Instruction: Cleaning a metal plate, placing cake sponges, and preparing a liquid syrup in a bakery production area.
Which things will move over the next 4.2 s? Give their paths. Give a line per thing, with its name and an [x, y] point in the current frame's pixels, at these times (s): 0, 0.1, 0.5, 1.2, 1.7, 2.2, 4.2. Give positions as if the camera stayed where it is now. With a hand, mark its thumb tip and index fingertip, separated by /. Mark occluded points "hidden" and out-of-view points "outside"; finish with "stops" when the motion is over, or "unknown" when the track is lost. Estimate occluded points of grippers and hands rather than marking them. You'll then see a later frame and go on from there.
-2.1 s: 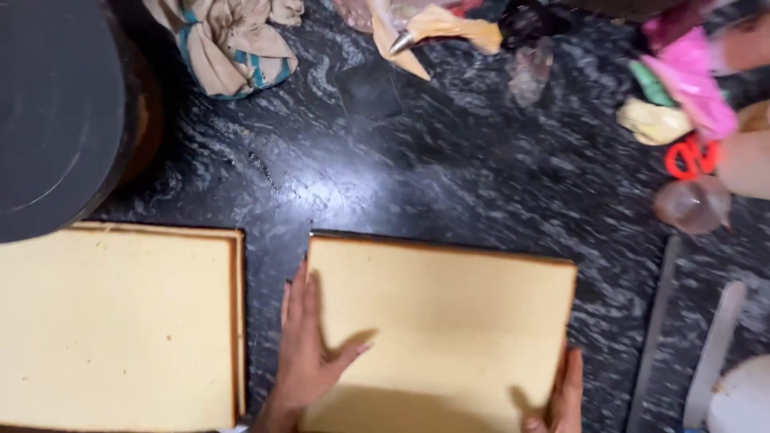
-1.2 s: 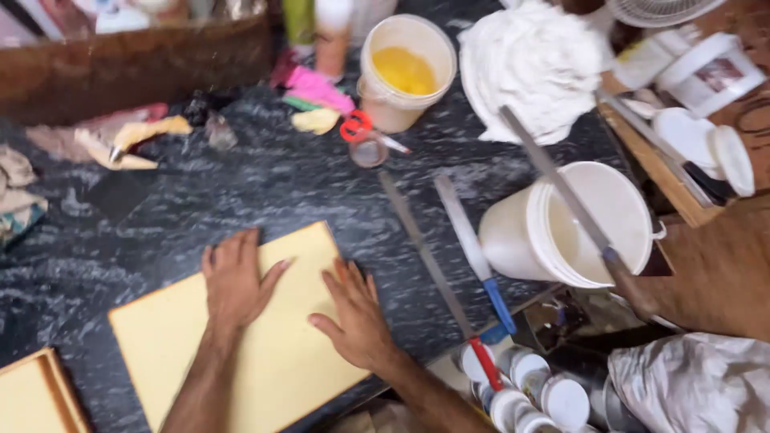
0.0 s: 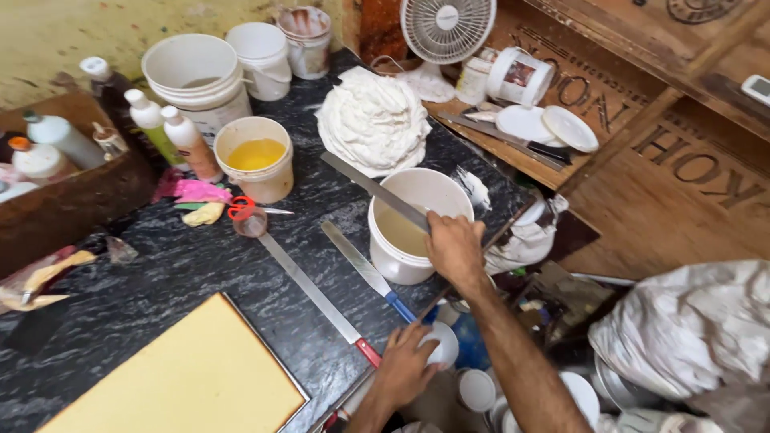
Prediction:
long knife with brown wooden handle: [397, 202] [402, 202] [513, 271] [460, 257] [460, 257] hidden [719, 359]
blue-handled palette knife: [371, 274] [371, 274] [349, 275] [338, 273] [331, 293] stops
long red-handled knife: [322, 303] [322, 303] [322, 313] [315, 312] [298, 313] stops
left hand: [436, 364]/[433, 340] [436, 353]/[435, 330] [383, 343]/[384, 326] [370, 322]/[368, 307] [556, 359]/[548, 301] [486, 359]/[473, 320] outside
right hand: [428, 236]/[436, 210] [439, 239]/[442, 212] [512, 289]/[523, 274] [484, 277]/[490, 258] [558, 292]/[527, 275] outside [668, 422]/[641, 404]

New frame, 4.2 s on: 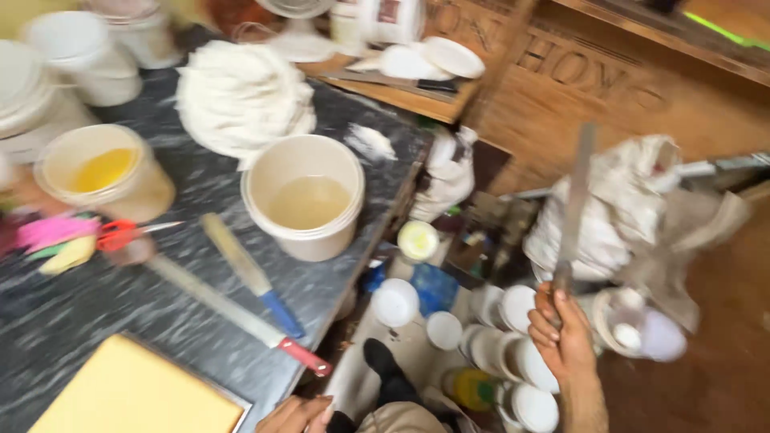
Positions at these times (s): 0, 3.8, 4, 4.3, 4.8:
long knife with brown wooden handle: [573, 229] [267, 176] stops
blue-handled palette knife: [253, 277] [253, 277] [253, 277] [253, 277] [236, 316]
small white bucket with orange residue: hidden outside [156, 398] [267, 329] [178, 396]
left hand: [324, 407]/[321, 400] outside outside [251, 375]/[233, 360] outside

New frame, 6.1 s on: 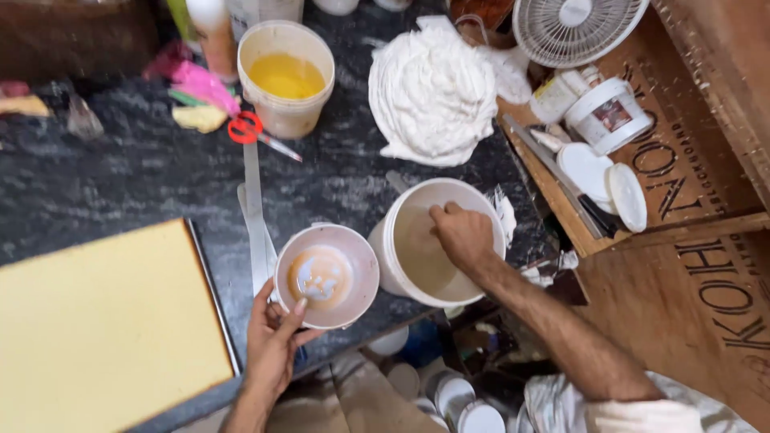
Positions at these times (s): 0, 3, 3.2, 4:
small clear plastic cup: hidden [435, 245] [429, 245] [445, 232]
right hand: [434, 235]/[440, 223] [431, 253]/[421, 247] [433, 255]/[414, 240] [459, 238]/[452, 219]

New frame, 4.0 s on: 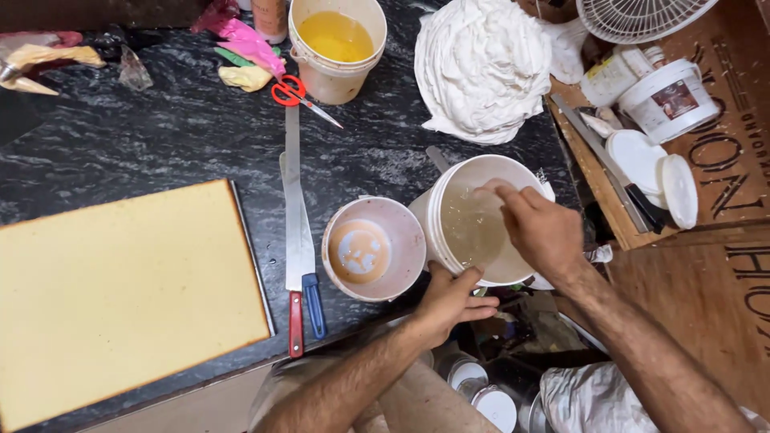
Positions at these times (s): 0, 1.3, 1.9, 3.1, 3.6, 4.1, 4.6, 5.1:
small white bucket with orange residue: [374, 249] [369, 246] [364, 241] stops
small clear plastic cup: [487, 202] [477, 218] [442, 199] [463, 214] [465, 217] [435, 218] [451, 215] [461, 212]
left hand: [480, 268]/[458, 258] [337, 278]/[313, 255] [350, 269]/[329, 240] [344, 270]/[323, 242] [343, 270]/[324, 243] [344, 272]/[323, 245] [262, 297]/[253, 315] [250, 305]/[249, 316]
right hand: [505, 208]/[500, 188] [496, 219]/[487, 198] [460, 216]/[460, 193] [472, 220]/[457, 199] [491, 220]/[481, 194] [462, 236]/[452, 223] [475, 214]/[458, 208] [474, 218]/[466, 196]

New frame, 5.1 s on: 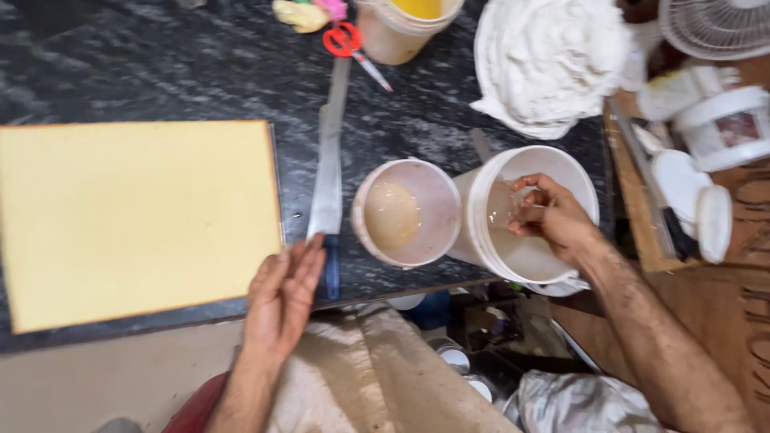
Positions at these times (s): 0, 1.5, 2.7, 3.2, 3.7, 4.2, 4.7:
small clear plastic cup: [505, 206] [495, 194] [494, 190] [534, 181] [518, 193] [505, 201] [507, 192]
left hand: [285, 257]/[283, 268] [361, 175]/[351, 195] [360, 168]/[366, 174] [351, 174]/[348, 162] [338, 180]/[311, 153] [351, 174]/[344, 157] [362, 171]/[365, 165]
right hand: [518, 214]/[514, 190] [505, 212]/[486, 201] [518, 199]/[518, 168] [553, 198]/[556, 170] [490, 227]/[473, 218] [526, 213]/[515, 183] [533, 200]/[532, 169]

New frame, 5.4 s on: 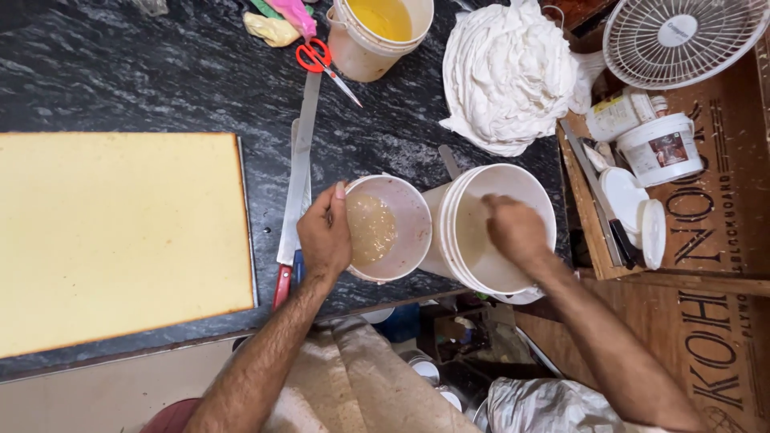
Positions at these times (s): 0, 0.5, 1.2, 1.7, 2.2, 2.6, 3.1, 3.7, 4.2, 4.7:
small clear plastic cup: [478, 212] [471, 220] [489, 200] [483, 220] [471, 220] [500, 213] [476, 213] [484, 213] [488, 212] [484, 195]
right hand: [492, 216]/[483, 201] [473, 230]/[461, 208] [506, 221]/[506, 195] [499, 217]/[491, 199] [471, 227]/[460, 204] [525, 221]/[518, 194] [498, 224]/[497, 211] [458, 239]/[451, 231] [512, 220]/[502, 193] [501, 218]/[500, 192]

